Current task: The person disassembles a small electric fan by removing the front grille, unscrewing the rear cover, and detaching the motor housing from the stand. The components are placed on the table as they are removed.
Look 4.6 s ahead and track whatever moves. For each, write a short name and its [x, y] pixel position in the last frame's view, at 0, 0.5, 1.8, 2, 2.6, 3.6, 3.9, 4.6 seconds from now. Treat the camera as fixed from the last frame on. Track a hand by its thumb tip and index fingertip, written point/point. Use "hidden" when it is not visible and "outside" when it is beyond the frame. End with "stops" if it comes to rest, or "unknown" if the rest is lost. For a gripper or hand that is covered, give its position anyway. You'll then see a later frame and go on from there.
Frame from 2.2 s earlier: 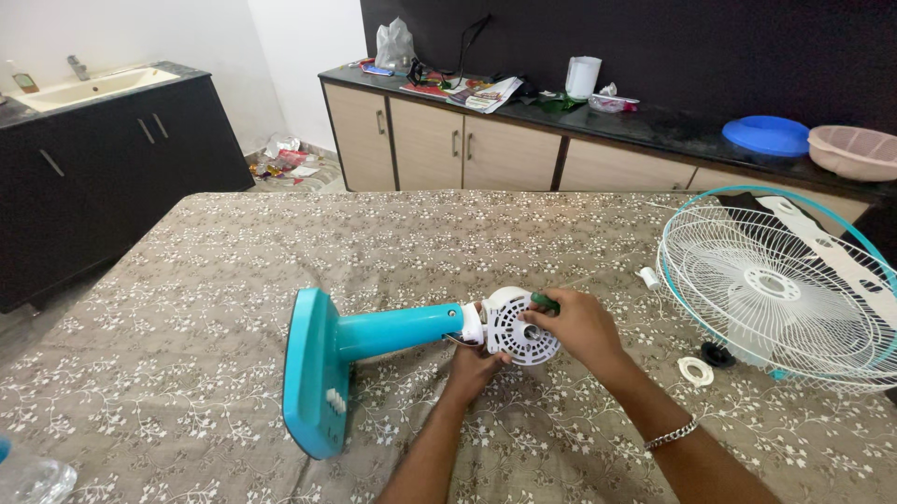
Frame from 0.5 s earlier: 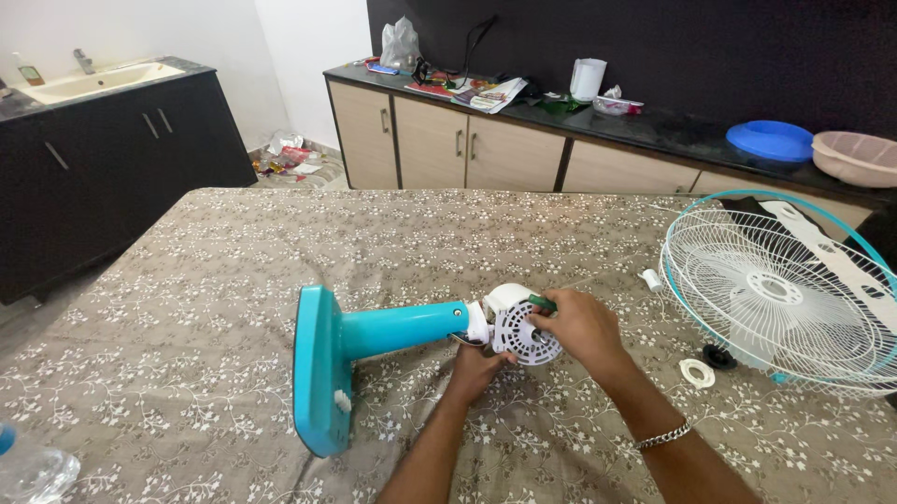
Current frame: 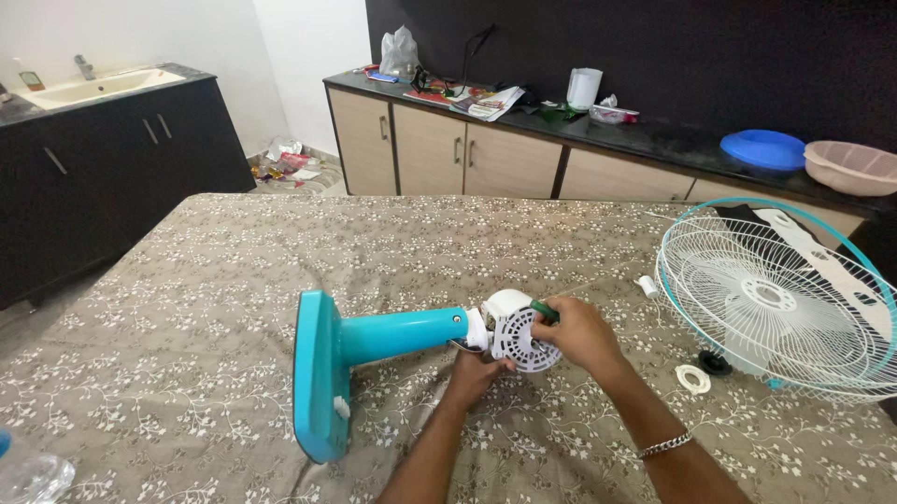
green-handled screwdriver: [542, 311] [648, 328] [566, 350] [564, 349] [565, 344] [564, 394] [558, 381] [556, 385]
left hand: [515, 364]/[503, 339] [514, 360]/[505, 338] [512, 356]/[504, 336] [511, 370]/[504, 356] [519, 364]/[533, 290] [538, 374]/[534, 298] [531, 367]/[533, 293] [536, 372]/[539, 298]
right hand: [534, 331]/[541, 327] [630, 342]/[641, 336] [544, 351]/[555, 324] [545, 350]/[555, 320] [545, 342]/[554, 307] [567, 383]/[553, 383] [556, 365]/[547, 377] [554, 369]/[540, 375]

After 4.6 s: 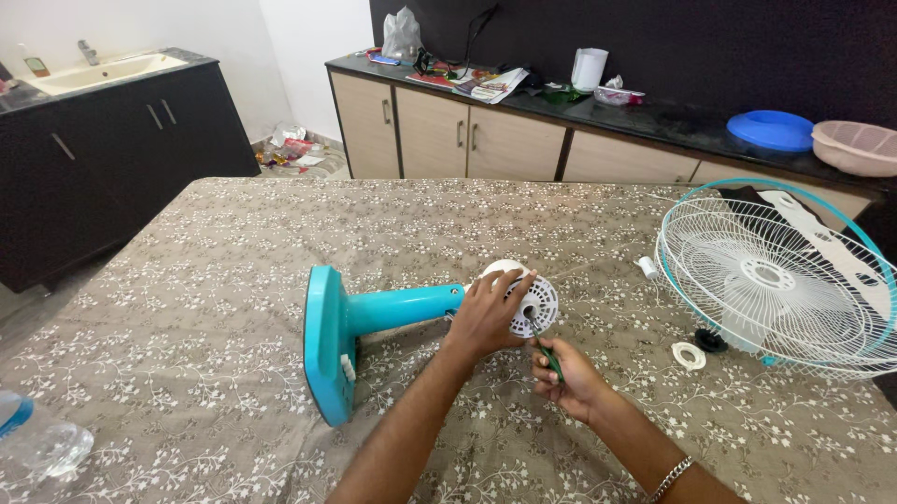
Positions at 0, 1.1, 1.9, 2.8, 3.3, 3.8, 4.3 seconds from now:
green-handled screwdriver: [548, 356] [544, 357] [539, 333] [544, 356] [541, 341] stops

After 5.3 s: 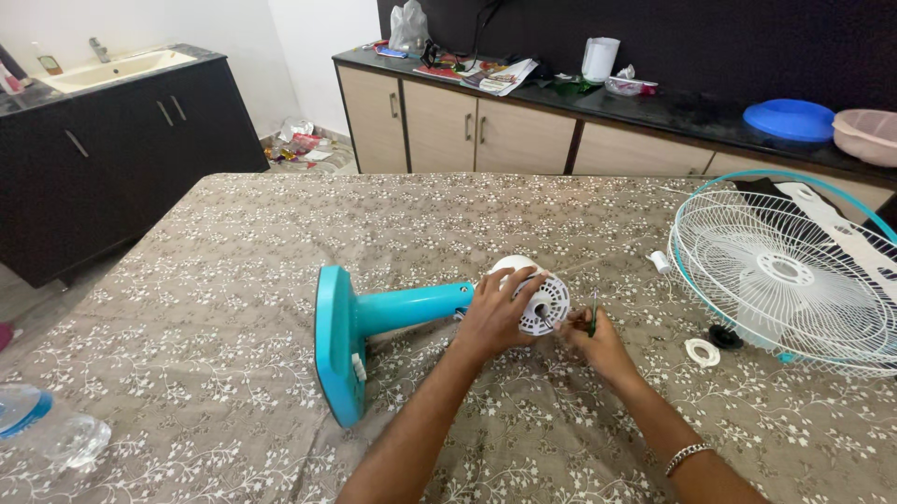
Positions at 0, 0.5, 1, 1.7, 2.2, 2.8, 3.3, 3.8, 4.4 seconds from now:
green-handled screwdriver: [591, 323] [584, 318] [596, 292] [564, 284] [553, 280] [559, 279] [574, 297] [608, 303] [570, 328]
round white perforated motor cover: [541, 305] [538, 327] [541, 330] [533, 331] [536, 331] [538, 333] [537, 336] [540, 345] [532, 313]
white cylindrical motor housing: [514, 267] [519, 282] [519, 283] [517, 284] [517, 284] [518, 283] [523, 286] [526, 294] [520, 275]
left hand: [540, 334]/[543, 273] [510, 346]/[544, 305] [540, 325]/[539, 295] [525, 326]/[534, 307] [537, 331]/[536, 310] [539, 338]/[539, 310] [544, 350]/[544, 302] [534, 357]/[528, 343] [527, 298]/[523, 293]
right hand: [561, 324]/[574, 324] [571, 318]/[574, 319] [590, 291]/[592, 282] [562, 272]/[556, 276] [544, 281]/[538, 262] [552, 269]/[550, 261] [564, 294]/[568, 283] [617, 289]/[601, 298] [551, 331]/[549, 329]

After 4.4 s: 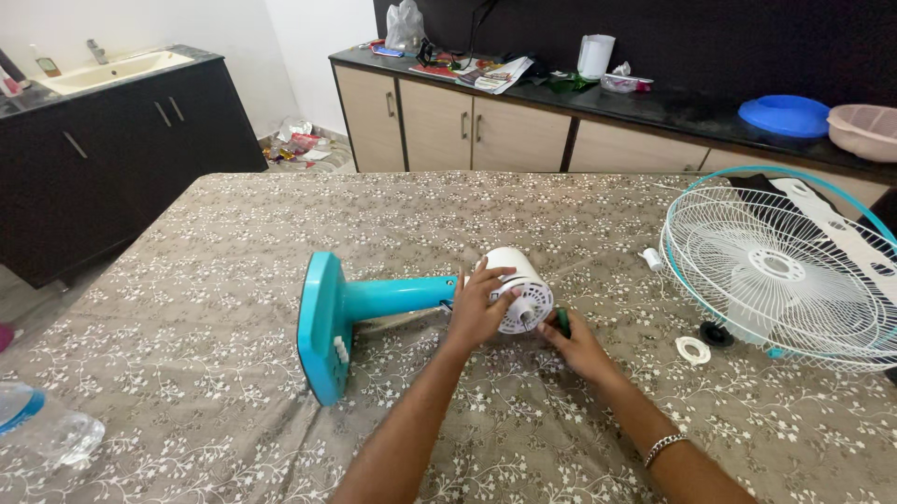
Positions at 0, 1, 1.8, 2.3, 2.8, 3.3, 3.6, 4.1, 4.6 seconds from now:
green-handled screwdriver: [562, 322] [562, 317] [582, 320] [561, 357] [580, 337] [564, 346] [562, 346] [560, 356] [550, 344]
round white perforated motor cover: [523, 307] [524, 313] [535, 313] [534, 320] [536, 315] [517, 337] [518, 339] [519, 348] [525, 367]
left hand: [517, 292]/[514, 287] [520, 303]/[510, 299] [522, 329]/[516, 304] [505, 332]/[523, 326] [509, 327]/[489, 286] [511, 334]/[500, 310] [514, 337]/[512, 328] [515, 339]/[512, 336] [524, 353]/[523, 352]
right hand: [542, 325]/[541, 323] [553, 311]/[542, 313] [561, 319]/[555, 318] [570, 322]/[557, 318] [561, 325]/[565, 313] [542, 344]/[542, 330] [540, 345]/[540, 332] [553, 345]/[541, 339] [534, 354]/[525, 343]

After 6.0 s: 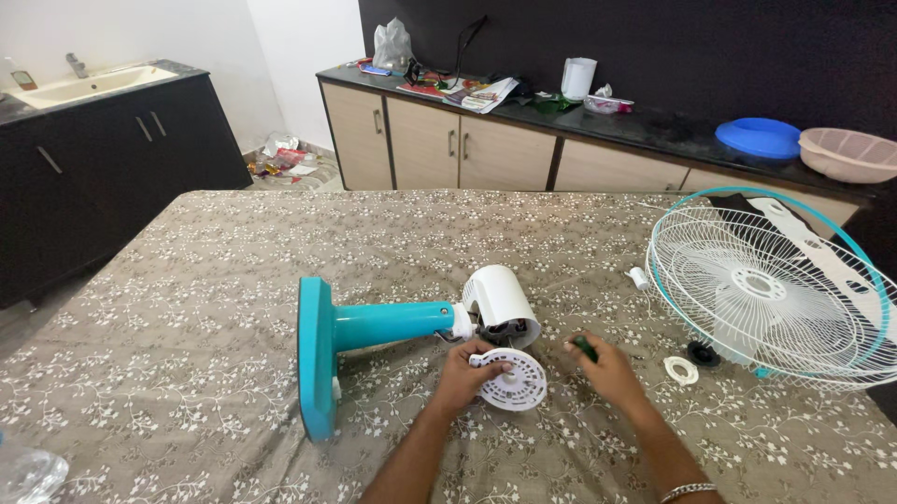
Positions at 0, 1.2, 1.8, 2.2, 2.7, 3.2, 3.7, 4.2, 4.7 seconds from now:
green-handled screwdriver: [584, 349] [611, 381] [665, 332] [650, 324] [657, 317] [753, 305] [740, 293] [602, 352] [601, 357]
round white perforated motor cover: [510, 379] [514, 361] [613, 317] [617, 296] [630, 282] [733, 291] [721, 305] stops
left hand: [506, 366]/[501, 359] [500, 349]/[495, 348] [503, 355]/[490, 330] [487, 346]/[476, 332] [481, 343]/[471, 335] [472, 339]/[461, 333] [455, 338]/[444, 346] [444, 321]/[440, 322] [446, 309]/[461, 318]
right hand: [569, 349]/[566, 345] [604, 348]/[584, 354] [648, 329]/[645, 324] [642, 327]/[638, 318] [652, 319]/[649, 310] [735, 318]/[751, 307] [720, 300]/[731, 302] [592, 352]/[592, 345] [592, 355]/[589, 332]

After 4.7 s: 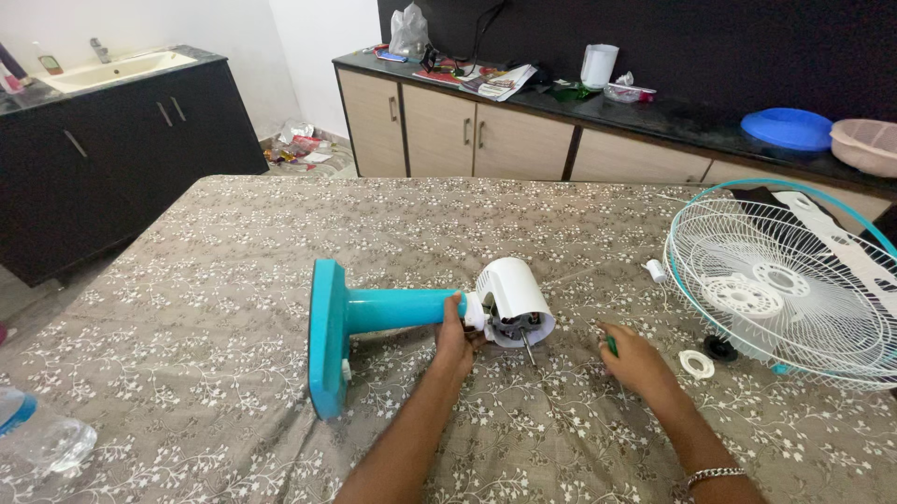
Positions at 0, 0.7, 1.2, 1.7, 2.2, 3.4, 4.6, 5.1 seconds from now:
teal fan stand with motor: [394, 308] [391, 294] [393, 292] [391, 273] [402, 260] [409, 260] [391, 266] [387, 271]
green-handled screwdriver: [611, 346] [617, 354] [621, 361] stops
white cylindrical motor housing: [514, 294] [508, 318] [508, 315] [511, 320] [514, 335] [511, 356] [522, 348] [573, 324]
left hand: [458, 294]/[471, 304] [448, 298]/[461, 308] [450, 290]/[466, 302] [436, 271]/[471, 286] [441, 271]/[480, 293] [447, 282]/[472, 299] [438, 284]/[462, 302] [433, 286]/[458, 295]
right hand: [602, 344]/[600, 322] [569, 332]/[570, 318] [540, 325]/[536, 303] [552, 332]/[547, 287] [563, 318]/[535, 276] [551, 339]/[525, 311] [542, 387]/[548, 315] [590, 367]/[593, 293]

